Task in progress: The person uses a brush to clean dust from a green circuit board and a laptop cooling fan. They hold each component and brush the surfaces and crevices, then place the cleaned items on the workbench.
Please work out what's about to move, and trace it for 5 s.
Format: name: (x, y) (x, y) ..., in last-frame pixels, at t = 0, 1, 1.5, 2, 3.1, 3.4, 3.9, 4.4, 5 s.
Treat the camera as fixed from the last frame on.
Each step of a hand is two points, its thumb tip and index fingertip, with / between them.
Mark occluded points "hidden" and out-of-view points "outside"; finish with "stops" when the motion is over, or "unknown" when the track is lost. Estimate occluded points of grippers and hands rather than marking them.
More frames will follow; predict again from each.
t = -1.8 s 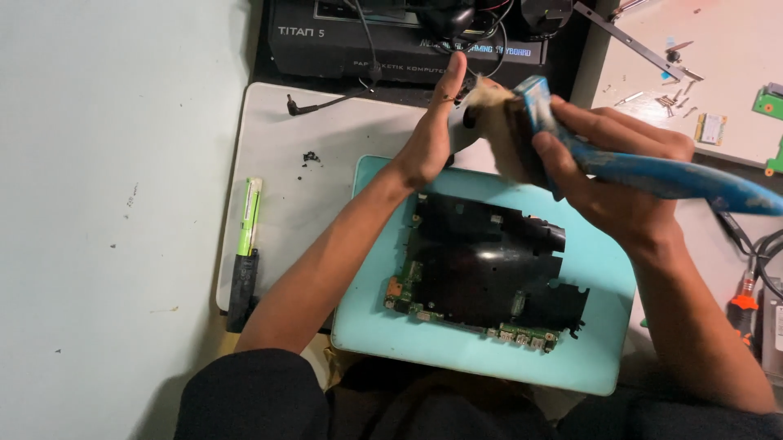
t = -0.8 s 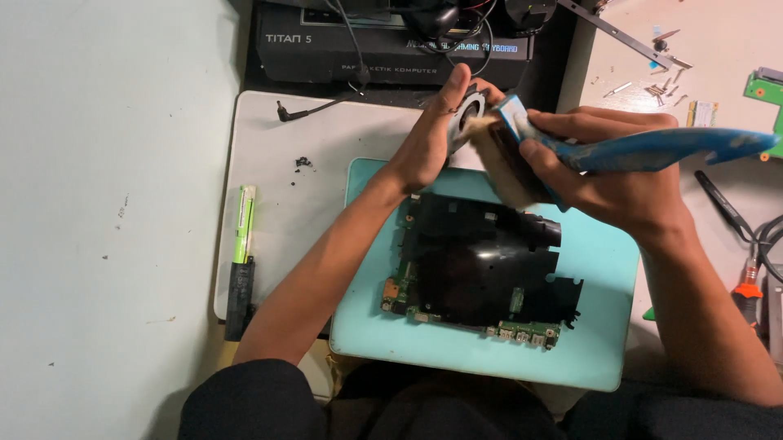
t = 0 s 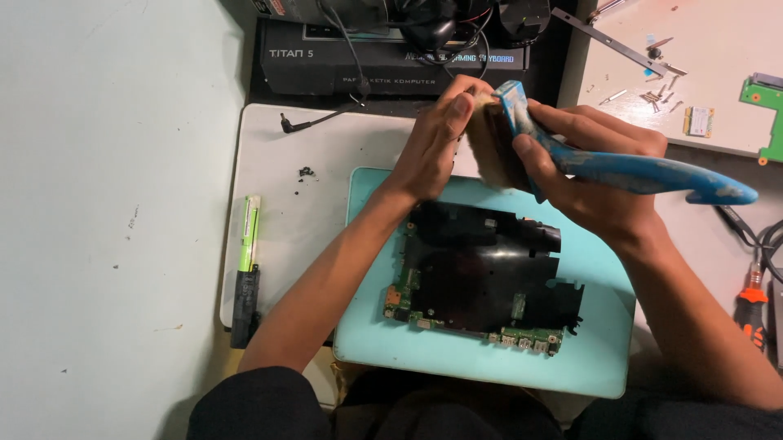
wide brush with blue handle: (566, 160) (556, 165) (561, 158) (558, 165) (612, 156) (548, 162) (551, 171) (544, 166) (541, 167)
silver and black laptop cooling fan: hidden (460, 115) (462, 111) (460, 116) (442, 118) (447, 119) stops
left hand: (465, 101)/(496, 121) (450, 88)/(486, 124) (447, 89)/(494, 116) (450, 87)/(497, 114) (419, 64)/(494, 101) (428, 67)/(498, 97) (445, 73)/(501, 113) (439, 71)/(498, 107) (440, 73)/(498, 107)
right hand: (522, 140)/(527, 110) (518, 149)/(518, 120) (516, 145)/(516, 115) (512, 154)/(512, 131) (563, 130)/(574, 98) (506, 146)/(518, 115) (509, 158)/(510, 128) (504, 155)/(510, 126) (501, 163)/(502, 135)

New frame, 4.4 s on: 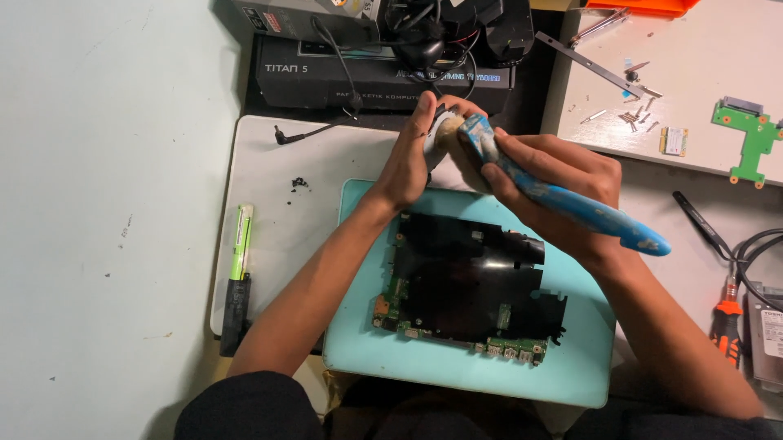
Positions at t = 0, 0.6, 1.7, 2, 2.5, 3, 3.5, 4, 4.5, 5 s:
wide brush with blue handle: (526, 183) (523, 184) (556, 158) (568, 163) (547, 183) (556, 169) (551, 176) (527, 195) (534, 186) (538, 177)
left hand: (426, 93)/(484, 126) (427, 95)/(483, 126) (434, 105)/(479, 123) (436, 117)/(471, 113) (439, 121)/(469, 112) (435, 121)/(475, 121) (429, 120)/(480, 120) (415, 114)/(483, 111) (426, 109)/(486, 130) (427, 112)/(487, 118)
right hand: (488, 172)/(493, 145) (486, 180)/(486, 153) (512, 145)/(508, 121) (523, 139)/(522, 118) (501, 161)/(502, 137) (510, 155)/(506, 129) (503, 158)/(507, 130) (483, 177)/(483, 150) (492, 177)/(492, 150) (497, 162)/(503, 134)

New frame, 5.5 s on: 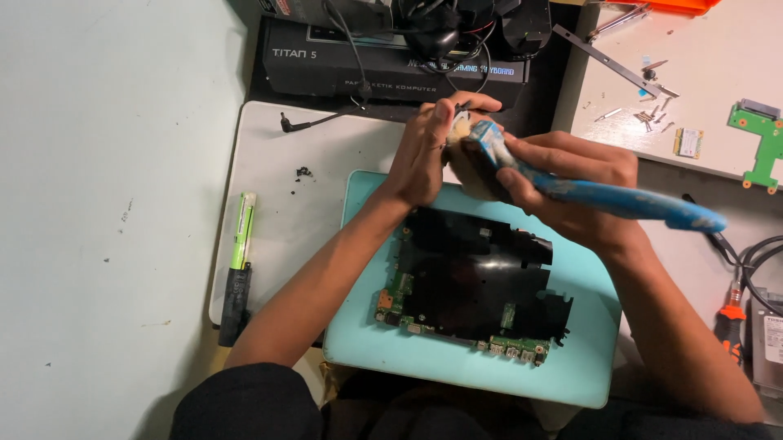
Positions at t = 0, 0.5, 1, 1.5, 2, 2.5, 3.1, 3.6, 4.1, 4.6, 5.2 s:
wide brush with blue handle: (548, 185) (545, 183) (557, 171) (546, 185) (553, 174) (550, 180) (543, 189) (554, 180) (634, 158) (564, 177) (567, 175)
silver and black laptop cooling fan: (456, 126) (455, 129) (457, 127) (458, 124) (460, 122) (457, 124) (457, 125) (459, 125) (440, 127) stops
left hand: (443, 100)/(500, 115) (448, 105)/(502, 118) (449, 104)/(501, 111) (446, 103)/(503, 118) (451, 104)/(501, 123) (447, 101)/(500, 131) (444, 102)/(505, 125) (449, 109)/(500, 126) (425, 80)/(490, 106) (462, 109)/(494, 130) (418, 104)/(424, 67)
right hand: (504, 171)/(507, 146) (507, 161)/(513, 135) (513, 157)/(514, 133) (504, 168)/(507, 143) (509, 162)/(514, 135) (502, 171)/(503, 143) (499, 176)/(502, 146) (503, 167)/(509, 134) (579, 137)/(582, 102) (518, 155)/(524, 125) (521, 144)/(537, 114)

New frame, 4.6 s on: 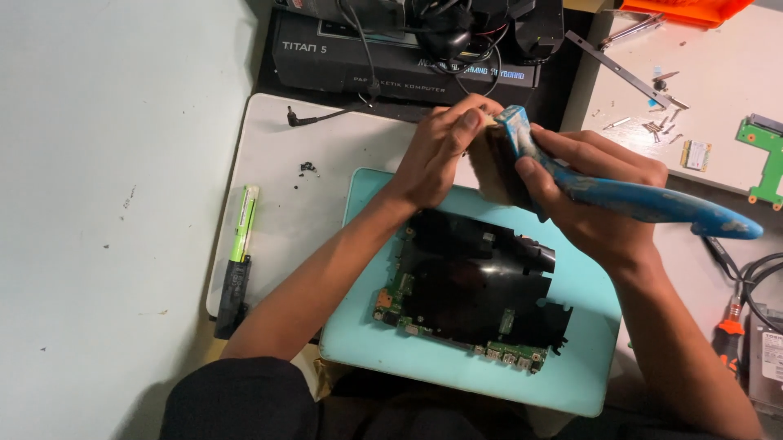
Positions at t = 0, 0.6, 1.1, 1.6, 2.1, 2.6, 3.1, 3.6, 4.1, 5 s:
wide brush with blue handle: (571, 185) (575, 183) (569, 185) (554, 200) (567, 199) (624, 160) (602, 162) (618, 161) (576, 166) (624, 99)
silver and black laptop cooling fan: (448, 128) (448, 127) (454, 129) (462, 131) (465, 135) (441, 118) (487, 111) (506, 110) (497, 111) (459, 106)
left hand: (474, 112)/(503, 134) (427, 105)/(434, 67) (444, 83)/(488, 109) (450, 77)/(494, 132) (447, 79)/(515, 126) (413, 59)/(479, 93) (483, 103)/(479, 83) (490, 107)/(514, 93) (482, 105)/(496, 88) (439, 77)/(455, 63)
right hand: (526, 161)/(533, 131) (530, 149)/(547, 120) (521, 165)/(526, 138) (509, 180)/(507, 154) (513, 183)/(513, 151) (577, 125)/(588, 97) (563, 131)/(579, 105) (569, 126)/(590, 100) (538, 142)/(553, 111) (597, 81)/(632, 87)

